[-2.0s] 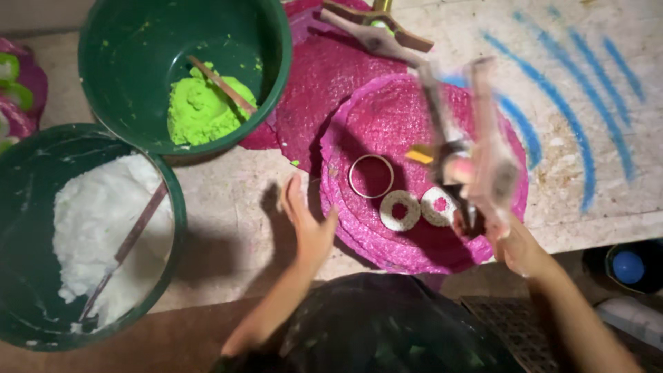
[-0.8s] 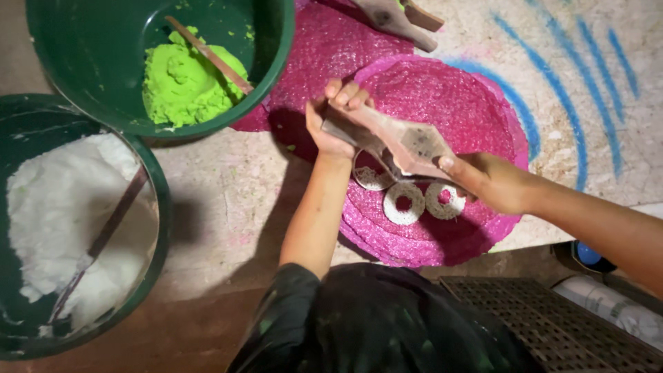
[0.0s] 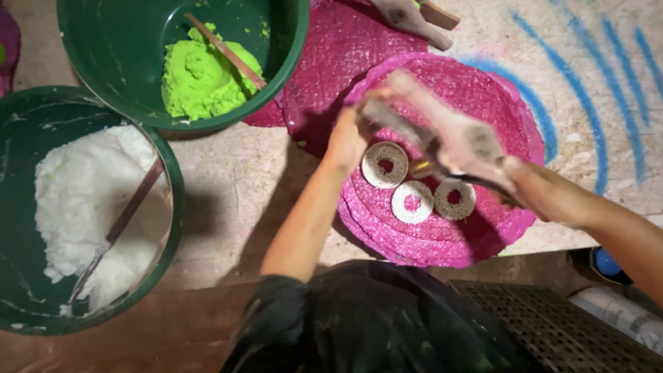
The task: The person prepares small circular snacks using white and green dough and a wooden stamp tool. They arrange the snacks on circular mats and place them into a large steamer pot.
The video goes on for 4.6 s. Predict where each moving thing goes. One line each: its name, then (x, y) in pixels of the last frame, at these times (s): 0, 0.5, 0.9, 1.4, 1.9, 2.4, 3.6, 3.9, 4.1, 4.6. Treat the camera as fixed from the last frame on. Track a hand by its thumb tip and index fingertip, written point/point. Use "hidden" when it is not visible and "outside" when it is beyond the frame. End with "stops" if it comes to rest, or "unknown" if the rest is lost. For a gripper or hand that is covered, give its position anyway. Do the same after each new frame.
wooden dough press with brass nozzle: (456, 153) (542, 145) (509, 147) (415, 112) (418, 107) (408, 116) (558, 159) (494, 341) outside (211, 300)
thin pale guide ring: (384, 165) (391, 150) (397, 125) (391, 131) (391, 131) (391, 131) (391, 131) (391, 131) (391, 131) hidden
left hand: (368, 111)/(388, 93) (388, 179)/(388, 113) (405, 141)/(392, 70) (309, 44)/(340, 64) (328, 55)/(345, 68) (321, 60)/(339, 73) (501, 189)/(536, 127) (480, 349)/(489, 323) (430, 362)/(431, 338) (148, 369)/(200, 316)
right hand: (497, 165)/(491, 193) (603, 181)/(516, 182) (549, 169)/(501, 187) (460, 117)/(461, 154) (453, 111)/(462, 136) (448, 118)/(456, 150) (560, 233)/(556, 207) (561, 345)/(568, 303) outside/(522, 366) (301, 201)/(273, 210)

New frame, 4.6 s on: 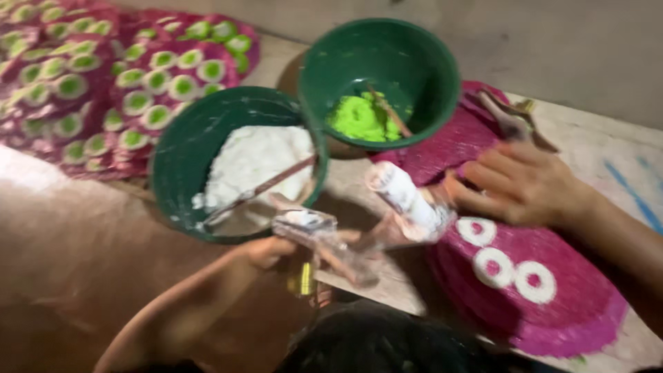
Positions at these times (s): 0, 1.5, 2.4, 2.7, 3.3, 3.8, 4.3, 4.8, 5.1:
wooden dough press with brass nozzle: (357, 233) (166, 161) (229, 142) (237, 151) (219, 150) (227, 150) (187, 138) (193, 127) (207, 97)
long dark wooden spatula: (261, 189) (288, 159) (316, 111) (291, 131) (311, 131) (305, 129) (263, 171) (279, 173) (265, 164)
left hand: (300, 252)/(338, 243) (186, 168)/(162, 159) (240, 150)/(230, 139) (254, 161)/(240, 142) (233, 161)/(221, 145) (232, 155)/(220, 141) (210, 143)/(179, 121) (207, 141)/(175, 118) (219, 144)/(219, 127)
right hand: (466, 189)/(449, 184) (256, 175)/(254, 175) (279, 125)/(277, 128) (260, 147)/(257, 138) (279, 141)/(274, 138) (273, 141)/(268, 137) (269, 176)/(248, 158) (283, 178)/(272, 164) (275, 159)/(274, 119)

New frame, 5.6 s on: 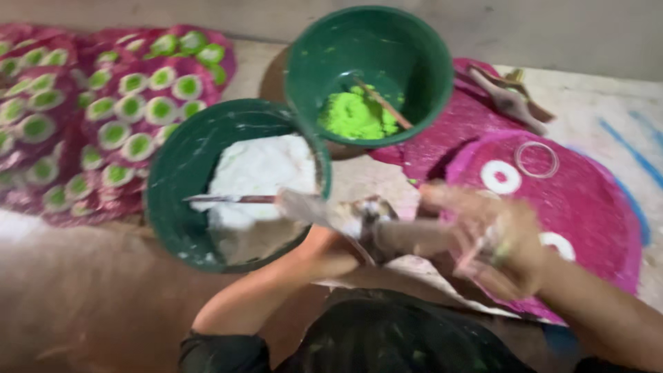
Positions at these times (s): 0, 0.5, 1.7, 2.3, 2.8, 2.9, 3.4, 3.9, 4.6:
wooden dough press with brass nozzle: (373, 230) (523, 256) (611, 225) (613, 232) (532, 229) (533, 225) (510, 203) (514, 201) (526, 215)
thin pale guide ring: (537, 160) (537, 160) (537, 160) (475, 216) (487, 206) stops
stack of round pink mats: (539, 223) (539, 223) (519, 228) (535, 213) stops
left hand: (392, 270)/(392, 238) (510, 271)/(524, 241) (438, 235)/(429, 208) (464, 237)/(473, 189) (473, 159)/(516, 139) (478, 160)/(506, 142) (439, 139)/(456, 139) (449, 140)/(463, 144) (468, 149)/(489, 152)
right hand: (465, 260)/(473, 208) (582, 311)/(564, 246) (591, 294)/(578, 252) (588, 296)/(581, 257) (594, 255)/(533, 275) (597, 252)/(549, 278) (547, 215)/(534, 251) (549, 213)/(550, 248) (565, 232)/(560, 265)

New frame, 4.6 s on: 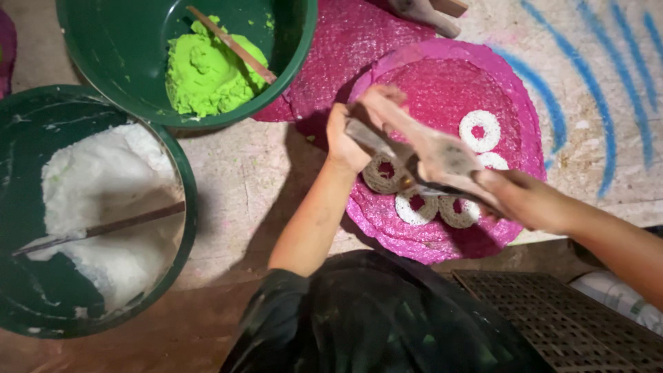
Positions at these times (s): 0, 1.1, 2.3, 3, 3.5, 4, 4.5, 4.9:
wooden dough press with brass nozzle: (433, 166) (572, 190) (459, 135) (528, 145) (594, 153) (530, 133) (424, 114) (424, 119)
thin pale guide ring: (384, 171) (445, 161) (438, 161) (438, 161) (444, 149) (408, 131) stops
left hand: (350, 99)/(378, 94) (437, 182)/(442, 122) (387, 59)/(405, 77) (442, 106)/(454, 98) (437, 178)/(434, 109) (417, 141)/(393, 77) (313, 41)/(350, 62) (323, 58)/(351, 80)
right hand: (476, 174)/(475, 203) (632, 250)/(548, 232) (499, 152)/(493, 177) (576, 163)/(550, 188) (653, 197)/(568, 198) (577, 168)/(521, 175) (466, 116)/(468, 154) (461, 121)/(469, 148)

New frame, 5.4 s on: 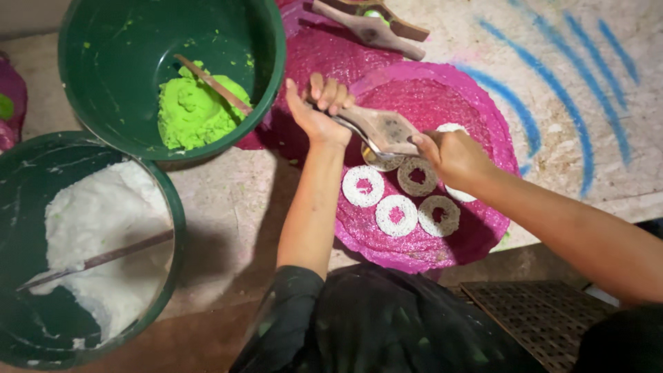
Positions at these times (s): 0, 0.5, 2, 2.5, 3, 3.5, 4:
wooden dough press with brass nozzle: (385, 133) (469, 110) outside (191, 369) (2, 317) (13, 335) outside
thin pale guide ring: (382, 151) (380, 146) (398, 100) stops
long dark wooden spatula: (97, 261) (97, 261) (97, 261) (97, 261) (97, 261) (87, 256) (121, 279)
left hand: (287, 80)/(315, 101) (387, 138)/(366, 105) outside/(461, 371) outside/(204, 363) (61, 327)/(32, 310) (60, 330)/(20, 336) (40, 324)/(3, 329)
right hand: (415, 138)/(421, 149) (512, 126)/(499, 161) outside/(566, 365) (366, 300)/(367, 283) (113, 250)/(71, 240) (89, 263)/(78, 263) (125, 279)/(124, 281)

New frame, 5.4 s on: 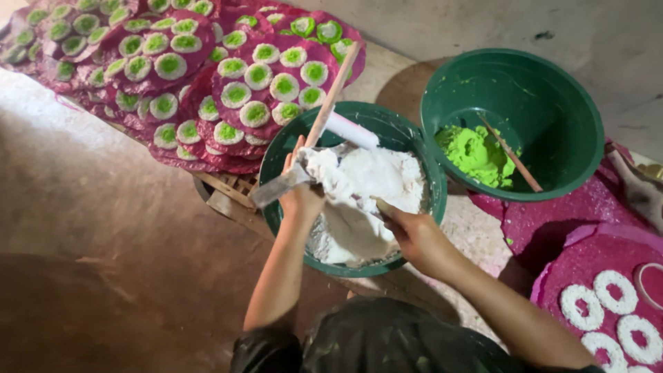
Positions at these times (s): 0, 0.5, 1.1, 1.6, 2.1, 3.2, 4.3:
wooden dough press with brass nozzle: (311, 161) (312, 161) (342, 175) (329, 192) (299, 168) (322, 154) (633, 352)
long dark wooden spatula: (375, 212) (391, 215) (451, 171) (460, 188) (394, 178) (365, 233) (365, 233)
left hand: (333, 172)/(307, 136) (329, 174)/(304, 137) (342, 180)/(329, 149) (336, 194)/(332, 169) (313, 170)/(299, 147) (328, 196)/(333, 181) (577, 354)/(623, 333)
right hand: (389, 218)/(375, 195) (400, 217)/(388, 197) (418, 189)/(400, 180) (429, 204)/(414, 192) (420, 196)/(395, 172) (400, 207)/(390, 160) outside

